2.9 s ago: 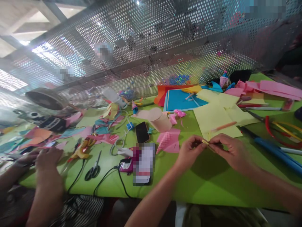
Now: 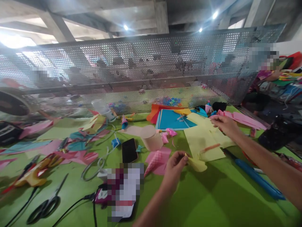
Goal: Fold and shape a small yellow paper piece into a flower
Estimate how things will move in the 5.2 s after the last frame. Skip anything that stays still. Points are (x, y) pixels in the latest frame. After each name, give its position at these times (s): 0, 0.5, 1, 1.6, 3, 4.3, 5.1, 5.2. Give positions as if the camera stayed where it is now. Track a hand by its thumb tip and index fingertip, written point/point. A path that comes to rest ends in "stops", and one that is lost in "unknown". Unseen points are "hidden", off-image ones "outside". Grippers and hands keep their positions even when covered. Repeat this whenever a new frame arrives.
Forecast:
small yellow folded paper piece: (196, 164) (181, 163) (176, 163) (207, 183) hidden hidden (186, 164) (187, 166)
blue folded paper flower: (202, 112) (202, 112) (204, 127) (210, 166) (197, 157) (200, 153) (208, 137) (210, 124)
left hand: (189, 155)/(187, 157) (181, 154)/(182, 158) (176, 148)/(181, 150) (216, 175)/(211, 167) (211, 170)/(201, 158) (210, 164)/(199, 160) (196, 156)/(191, 150) (193, 157)/(190, 150)
right hand: (211, 121)/(211, 122) (201, 109)/(203, 108) unknown

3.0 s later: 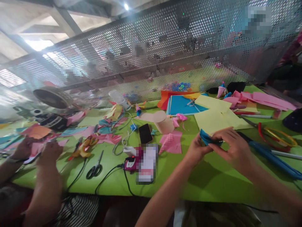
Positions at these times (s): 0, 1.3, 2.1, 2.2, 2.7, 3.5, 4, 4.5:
small yellow folded paper piece: hidden hidden (196, 144) (197, 146) (190, 135) (200, 138) (202, 136) (204, 136)
blue folded paper flower: (207, 138) (210, 135) (220, 119) (222, 106) (206, 106) stops
left hand: (220, 149)/(211, 139) (220, 144)/(209, 141) (206, 137)/(201, 133) (202, 138)/(200, 132) (195, 132)/(192, 132) (197, 131)/(199, 132) (204, 135)/(200, 134) (206, 136)/(200, 135)
right hand: (211, 142)/(213, 143) (212, 141)/(212, 138) (220, 122)/(220, 118) (222, 110)/(222, 106) (205, 126)/(205, 124) (204, 137)/(205, 139) (208, 135)/(208, 137) (208, 136)/(209, 134)

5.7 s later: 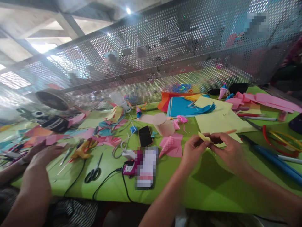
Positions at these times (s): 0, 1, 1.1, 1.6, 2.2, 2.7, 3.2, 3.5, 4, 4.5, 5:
small yellow folded paper piece: (204, 137) (205, 136) (206, 136) (207, 137) (209, 137) (211, 137) (209, 137) (209, 137) (206, 136) (209, 138) (206, 136)

